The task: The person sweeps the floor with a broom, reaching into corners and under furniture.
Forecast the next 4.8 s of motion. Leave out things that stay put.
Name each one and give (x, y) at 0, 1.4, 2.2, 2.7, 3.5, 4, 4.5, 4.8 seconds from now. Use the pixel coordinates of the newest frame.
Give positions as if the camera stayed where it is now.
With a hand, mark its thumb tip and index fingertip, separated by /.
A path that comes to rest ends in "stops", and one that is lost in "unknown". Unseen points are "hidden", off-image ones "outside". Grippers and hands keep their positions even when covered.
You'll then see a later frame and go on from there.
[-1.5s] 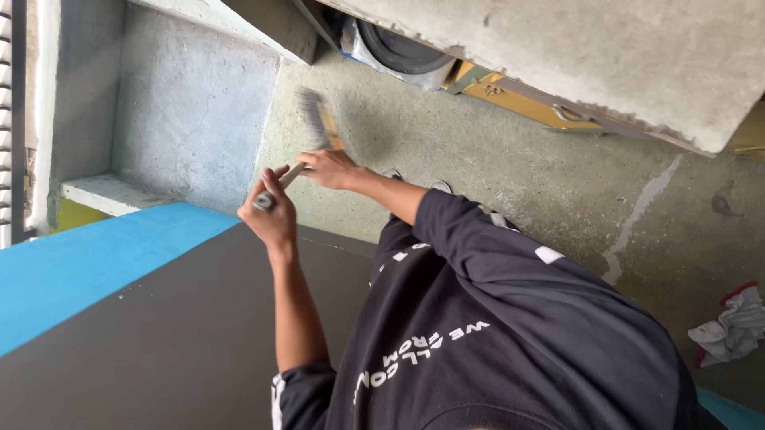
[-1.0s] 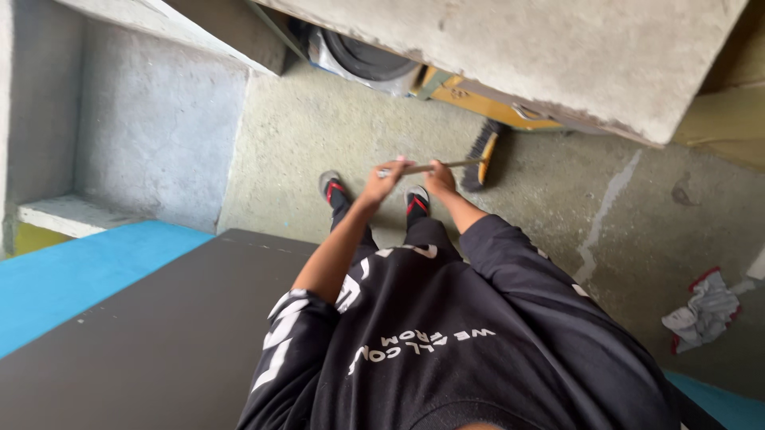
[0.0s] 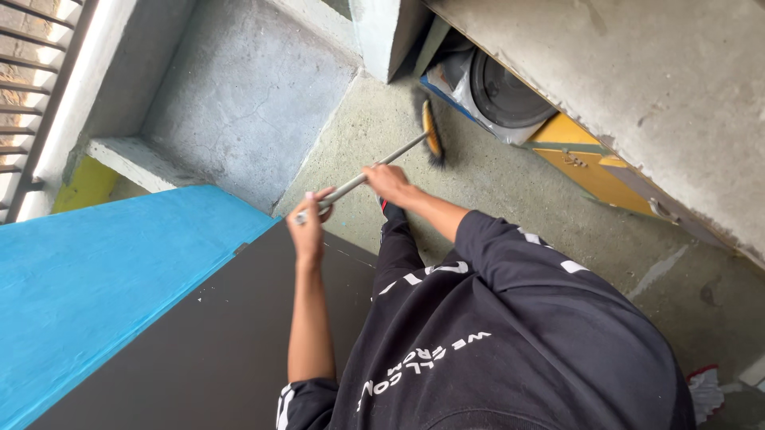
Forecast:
broom with grey handle, orange head and black bristles: (399, 152) (417, 148) (517, 228) (682, 329) outside outside outside (750, 312)
left hand: (311, 193)/(330, 193) (353, 165)/(366, 174) (467, 206)/(465, 226) (701, 286)/(669, 301) outside outside outside/(758, 336) (719, 325)/(706, 322)
right hand: (370, 176)/(370, 179) (387, 154)/(384, 153) (452, 212)/(454, 204) (622, 280)/(627, 276) (717, 287)/(719, 283) (753, 328)/(752, 321) outside (705, 311)/(704, 299)

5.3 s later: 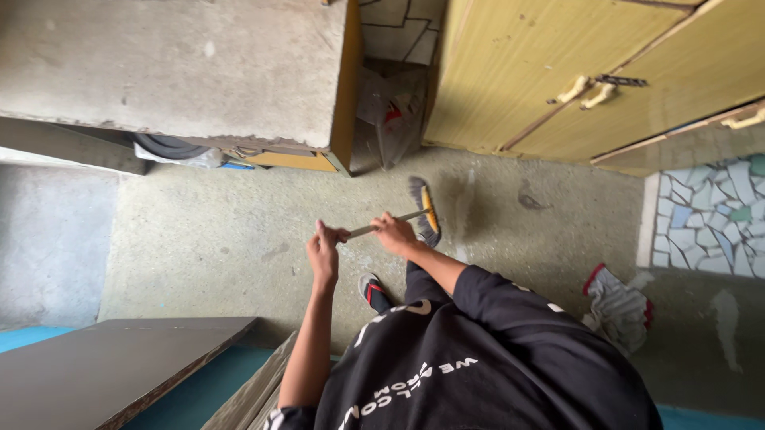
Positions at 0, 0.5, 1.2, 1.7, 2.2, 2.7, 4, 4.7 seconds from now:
broom with grey handle, orange head and black bristles: (408, 216) (481, 195) (369, 226) (437, 221) (509, 232) (449, 229) (470, 278) (455, 264)
left hand: (319, 223)/(341, 240) (429, 195)/(434, 204) (317, 265)/(331, 277) (347, 238)/(358, 251) (467, 206)/(460, 222) (400, 221)/(396, 239) (343, 225)/(349, 239) (360, 225)/(365, 236)
right hand: (373, 233)/(375, 233) (450, 205)/(451, 203) (349, 259)/(345, 256) (397, 242)/(399, 236) (470, 230)/(470, 227) (412, 236)/(413, 233) (395, 263)/(402, 258) (409, 253)/(408, 247)

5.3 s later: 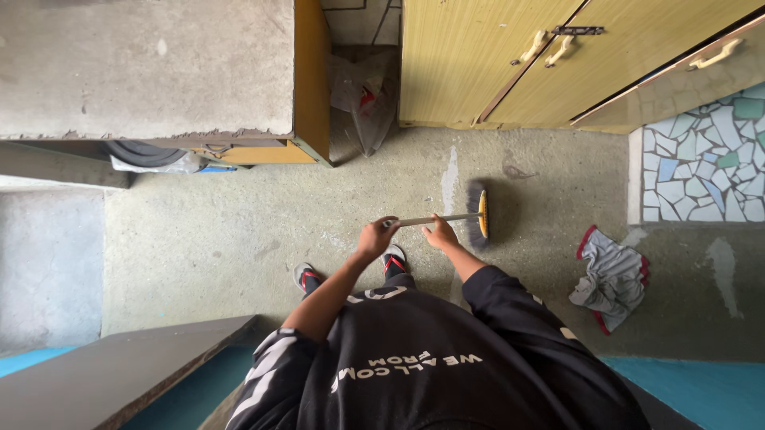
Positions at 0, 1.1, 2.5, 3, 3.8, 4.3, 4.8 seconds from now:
broom with grey handle, orange head and black bristles: (455, 217) (245, 218) (474, 260) (442, 224) (208, 223) (216, 239) (271, 231)
left hand: (399, 224)/(396, 219) (172, 235)/(167, 233) (352, 221)/(357, 215) (390, 232)/(390, 226) (150, 270)/(153, 263) (172, 360)/(176, 350) (282, 357)/(286, 350)
right hand: (420, 225)/(430, 211) (235, 239)/(236, 229) (398, 240)/(409, 239) (413, 224)/(425, 215) (212, 249)/(210, 239) (235, 284)/(228, 282) (285, 288)/(286, 292)

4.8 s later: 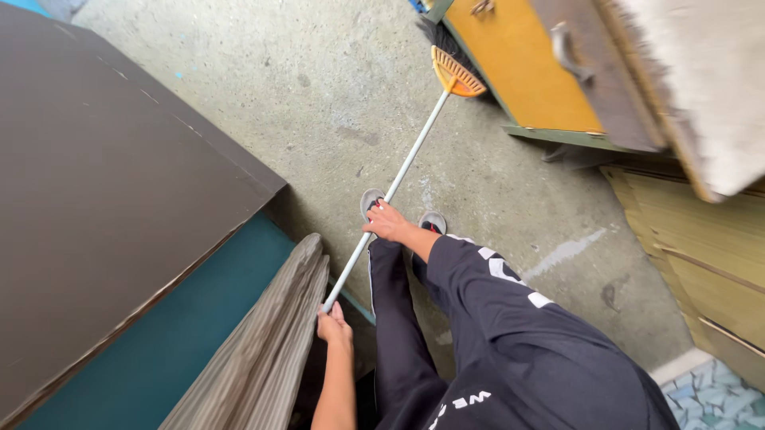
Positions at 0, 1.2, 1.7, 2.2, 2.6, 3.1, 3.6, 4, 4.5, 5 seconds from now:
broom with grey handle, orange head and black bristles: (412, 155) (384, 166) (419, 201) (546, 327) (504, 242) outside (496, 242) (539, 255) (456, 185) (590, 357)
left hand: (313, 302)/(319, 292) (285, 304)/(293, 295) (229, 384)/(239, 366) (475, 236)/(480, 236) (413, 162)/(412, 163) outside (386, 154)/(389, 156) (491, 198)/(488, 188) outside/(309, 4) (610, 230)/(592, 247)
right hand: (368, 227)/(363, 231) (347, 226)/(337, 219) (356, 256)/(341, 255) (498, 275)/(508, 262) (467, 196)/(473, 184) outside (438, 204)/(441, 198) (490, 212)/(492, 205) (344, 115)/(351, 114) (511, 239)/(510, 256)

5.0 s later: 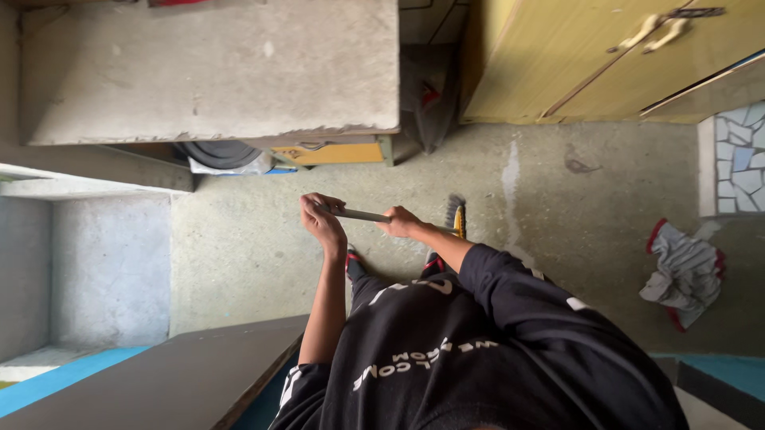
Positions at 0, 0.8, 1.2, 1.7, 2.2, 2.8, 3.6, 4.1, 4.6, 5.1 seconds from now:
broom with grey handle, orange head and black bristles: (445, 229) (509, 216) (518, 203) (519, 170) (591, 157) (510, 200) (596, 215) (683, 244) (651, 244) (513, 233)
left hand: (303, 202)/(323, 207) (429, 159)/(424, 185) (423, 167)/(416, 192) (435, 167)/(435, 189) (534, 139)/(538, 159) (499, 202)/(495, 221) (562, 221)/(558, 207) (641, 237)/(641, 224) (612, 229)/(608, 218) (513, 267)/(506, 257)
right hand: (374, 223)/(390, 229) (437, 205)/(449, 213) (444, 208)/(457, 215) (455, 201)/(465, 199) (537, 171)/(546, 164) (485, 224)/(479, 223) (533, 222)/(539, 217) (631, 240)/(627, 229) (598, 227)/(595, 222) (486, 258)/(477, 247)

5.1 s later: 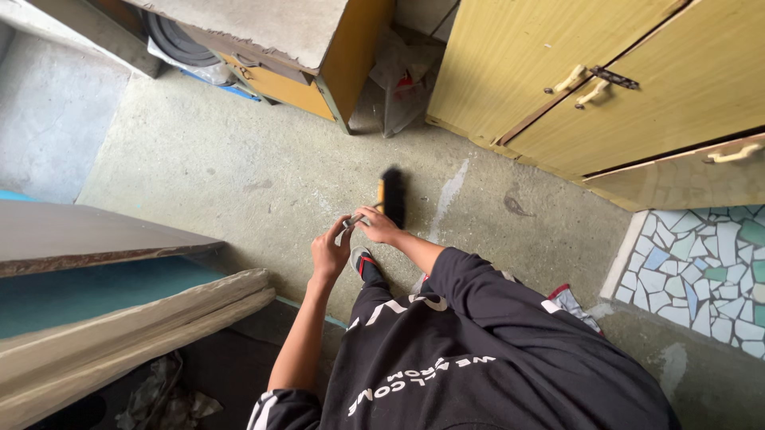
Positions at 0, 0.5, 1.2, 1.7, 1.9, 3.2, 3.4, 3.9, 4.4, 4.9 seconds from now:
broom with grey handle, orange head and black bristles: (379, 205) (433, 248) (530, 270) (470, 251) (436, 238) (523, 279) (529, 280) (509, 256) (372, 194) (406, 212)
left hand: (352, 228)/(349, 215) (407, 229)/(409, 217) (477, 246)/(483, 237) (437, 244)/(437, 232) (406, 231)/(404, 220) (453, 242)/(452, 233) (494, 260)/(498, 249) (487, 233)/(487, 223) (338, 192)/(336, 181) (346, 177)/(344, 169)
right hand: (353, 222)/(352, 210) (405, 235)/(407, 225) (483, 250)/(495, 236) (435, 257)/(445, 228) (400, 245)/(410, 218) (471, 252)/(477, 256) (493, 256)/(495, 253) (484, 231)/(489, 226) (346, 198)/(346, 187) (367, 200)/(367, 190)

